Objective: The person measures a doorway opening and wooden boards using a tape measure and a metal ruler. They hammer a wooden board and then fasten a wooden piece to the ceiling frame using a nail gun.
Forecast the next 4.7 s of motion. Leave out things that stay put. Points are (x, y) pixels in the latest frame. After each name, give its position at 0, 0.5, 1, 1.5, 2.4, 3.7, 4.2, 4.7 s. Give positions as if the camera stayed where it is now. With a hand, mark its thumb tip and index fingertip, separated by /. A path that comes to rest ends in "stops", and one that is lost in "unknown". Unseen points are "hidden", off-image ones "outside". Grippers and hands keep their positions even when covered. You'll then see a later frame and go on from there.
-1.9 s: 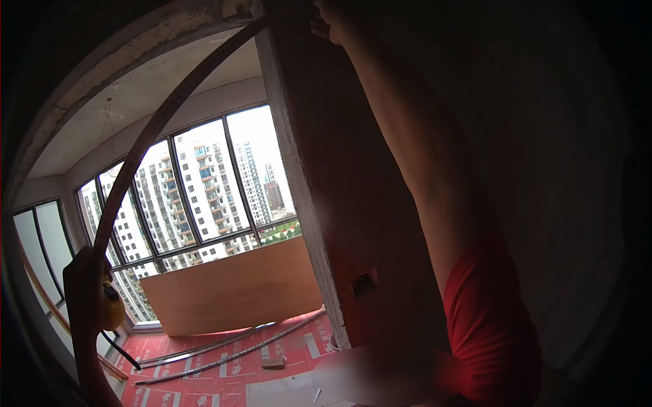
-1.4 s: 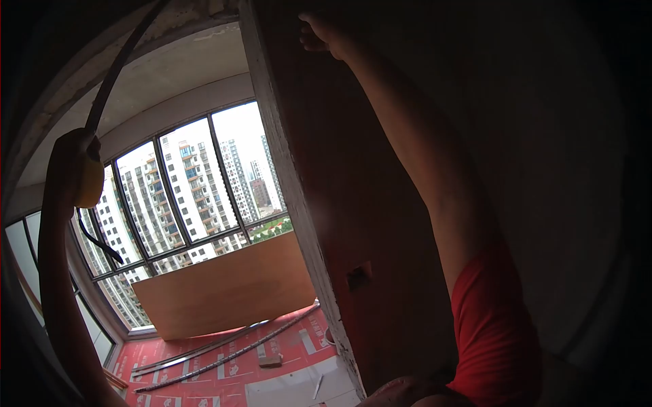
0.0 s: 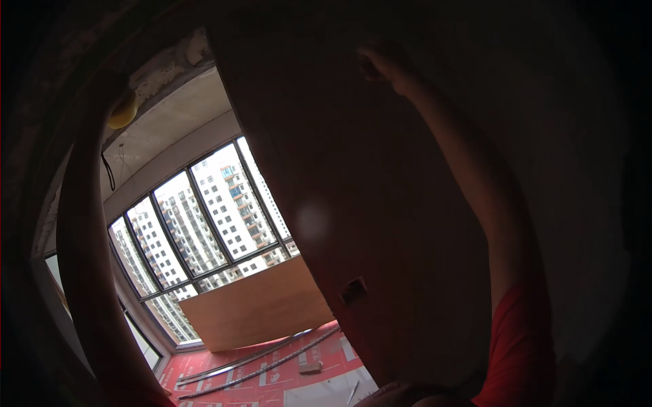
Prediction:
yellow tape measure: (121, 109) (108, 102) (172, 254) (319, 404) hidden hidden hidden hidden
left hand: (125, 82)/(116, 86) (114, 64)/(107, 72) (199, 197)/(197, 180) (327, 406)/(327, 404) unknown
right hand: (356, 47)/(359, 55) (366, 42)/(368, 48) (415, 239)/(408, 239) outside unknown

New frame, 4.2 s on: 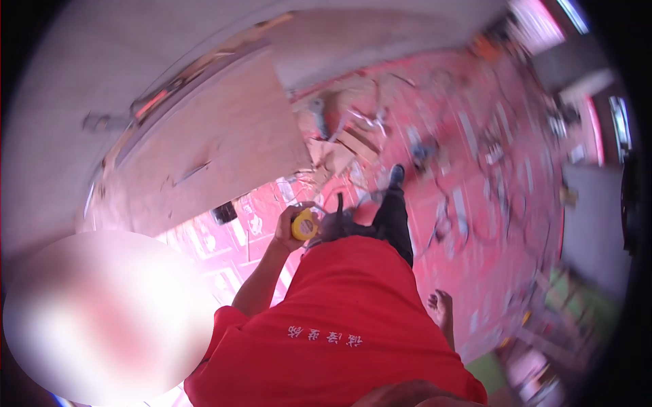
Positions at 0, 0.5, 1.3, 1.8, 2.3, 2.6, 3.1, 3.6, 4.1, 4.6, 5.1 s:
yellow tape measure: (304, 226) (327, 239) (402, 174) (367, 119) (249, 114) (250, 122) stops
claw hammer with orange and black handle: (155, 101) (155, 101) (155, 101) (144, 107) (175, 46) (217, 30) (212, 58) (213, 15) (181, 10) (207, 42) (222, 53)
long narrow gray-brown wooden board: (188, 94) (188, 94) (188, 94) (188, 94) (188, 94) (188, 94) (200, 98) (192, 103) (172, 94) (177, 131) (181, 137)
left hand: (299, 210)/(311, 207) (308, 235)/(309, 223) (379, 183)/(374, 172) (336, 123)/(339, 123) (245, 102)/(226, 112) (262, 61)/(270, 58) (261, 67)/(268, 62) (260, 68)/(263, 59) (217, 46)/(231, 42) (214, 85)/(206, 79) (201, 111)/(203, 108)
right hand: (436, 289)/(432, 290) (337, 41)/(336, 39) (183, 88)/(183, 82) (156, 93)/(162, 87) (123, 54)/(134, 45) (175, 59)/(180, 49) (197, 81)/(203, 76) (210, 27)/(214, 22) (179, 18)/(182, 12) (198, 12)/(203, 19) (221, 55)/(217, 61)

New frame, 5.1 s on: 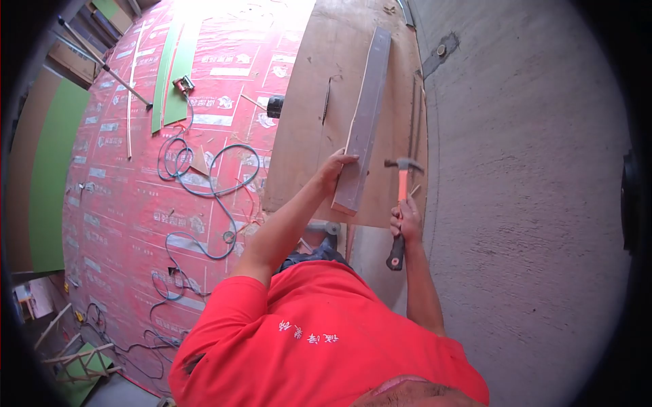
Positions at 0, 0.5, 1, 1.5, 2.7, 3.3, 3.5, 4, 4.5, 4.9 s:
yellow tape measure: (331, 183) (331, 183) (331, 183) (331, 183) (331, 183) (331, 183) (331, 183) (337, 189) (263, 179) (265, 182)
claw hammer with orange and black handle: (402, 203) (382, 176) (386, 181) (388, 184) (398, 128) (419, 158) stops
long narrow gray-brown wooden board: (368, 114) (366, 115) (366, 115) (362, 121) (328, 178) (376, 139) (390, 141) (386, 127) (392, 141) (392, 141)
left hand: (357, 155)/(363, 156) (358, 161)/(358, 145) (358, 166)/(357, 146) (352, 158)/(354, 153) (269, 269)/(272, 264) (371, 179)/(375, 180) (379, 184)/(374, 177) (344, 190)/(340, 176) (277, 180)/(268, 179) (276, 180)/(267, 176)
right hand: (401, 202)/(400, 193) (382, 184)/(382, 162) (384, 188)/(385, 165) (389, 186)/(390, 165) (396, 124)/(394, 124) (406, 183)/(398, 179) (399, 210)/(391, 199) (373, 196)/(381, 189) (364, 190)/(365, 192) (361, 196)/(363, 195)

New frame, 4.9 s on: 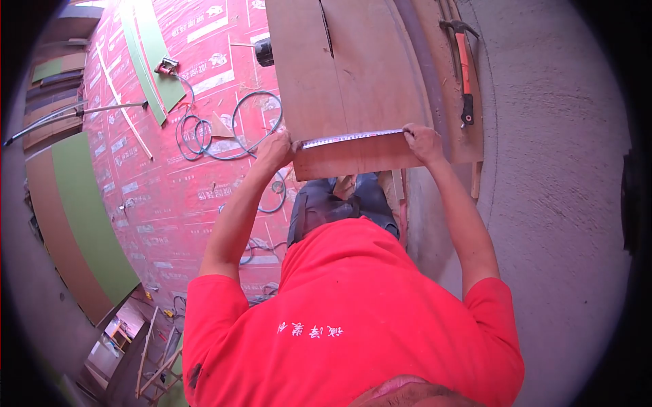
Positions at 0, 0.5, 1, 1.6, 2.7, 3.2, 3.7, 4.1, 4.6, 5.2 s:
yellow tape measure: (287, 149) (283, 152) (284, 152) (283, 152) (278, 153) (269, 166) (270, 174) (270, 170) (276, 161) (285, 167)
claw hammer with orange and black handle: (466, 71) (466, 71) (466, 71) (466, 71) (461, 60) (395, 46) (405, 27) stops
long narrow gray-brown wooden board: (426, 56) (426, 56) (426, 56) (426, 56) (426, 56) (426, 56) (437, 33) (468, 43) (479, 62) (458, 48)
left hand: (298, 143)/(286, 142) (292, 147)/(283, 149) (294, 146)/(286, 150) (293, 147)/(288, 149) (295, 148)/(284, 150) (281, 155)/(278, 164) (280, 165)/(277, 173) (283, 159)/(277, 166) (290, 154)/(283, 159) (301, 157)/(294, 163)
right hand: (406, 134)/(408, 131) (396, 137)/(396, 135) (392, 137)/(393, 135) (425, 134)/(435, 120) (463, 90)/(467, 91) (404, 76)/(409, 74) (442, 86)/(452, 79) (463, 89)/(471, 83) (418, 65)/(430, 62) (453, 97)/(463, 91)

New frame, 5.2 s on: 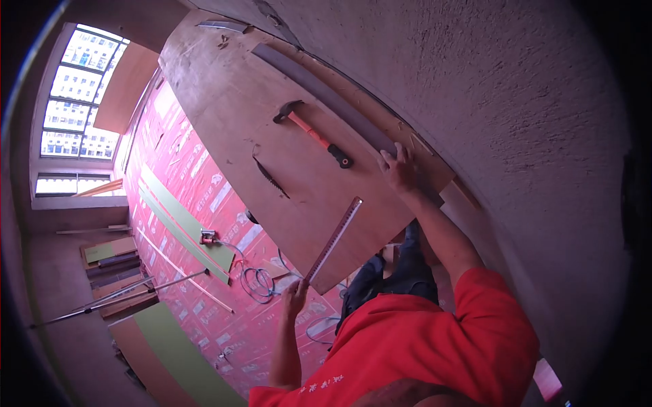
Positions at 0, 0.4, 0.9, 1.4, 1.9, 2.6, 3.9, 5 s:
yellow tape measure: (300, 292) (300, 304) (300, 310) (302, 312) (304, 314) (303, 317) (306, 306) (297, 276)
long narrow gray-brown wooden board: (351, 116) (337, 102) (337, 102) (337, 102) (337, 102) (337, 102) (350, 99) (391, 116)
long thin metal ruler: hidden (341, 78) (332, 80) (333, 92) (332, 104) (341, 106) (351, 98) hidden
left hand: (304, 281)/(305, 286) (302, 293)/(306, 296) (300, 301)/(305, 306) (302, 302)/(308, 307) (306, 303)/(311, 307) (304, 305)/(310, 312) (308, 295)/(311, 298) (302, 266)/(297, 273)
right hand: (382, 156)/(384, 143) (382, 112)/(384, 110) (378, 108)/(381, 109) (362, 119)/(366, 114) (364, 128)/(368, 122) (356, 134)/(358, 115) (380, 140)/(380, 128) (387, 185)/(389, 189)

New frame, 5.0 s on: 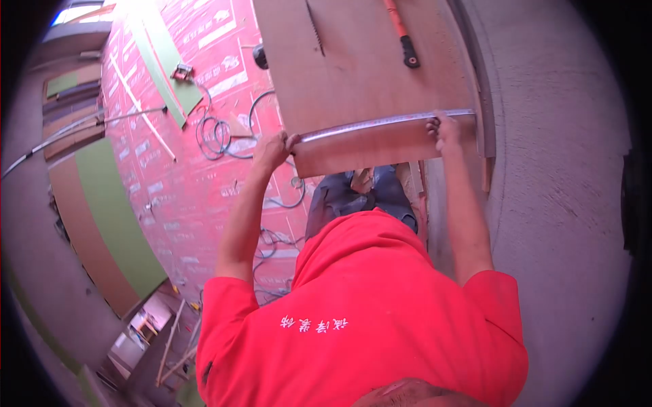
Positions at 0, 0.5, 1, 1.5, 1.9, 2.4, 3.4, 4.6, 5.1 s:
yellow tape measure: (285, 146) (286, 144) (286, 143) (285, 144) (283, 144) (268, 131) outside outside outside
left hand: (298, 136)/(286, 142) (297, 136)/(287, 142) (299, 137)/(288, 144) (299, 136)/(286, 147) (297, 138)/(285, 147) (274, 122)/(267, 129) outside outside outside
right hand: (433, 111)/(432, 115) (436, 112)/(434, 115) (436, 111)/(435, 115) (474, 136)/(471, 143) (479, 133)/(488, 124) (477, 116)/(482, 122) (475, 115)/(486, 103) stops

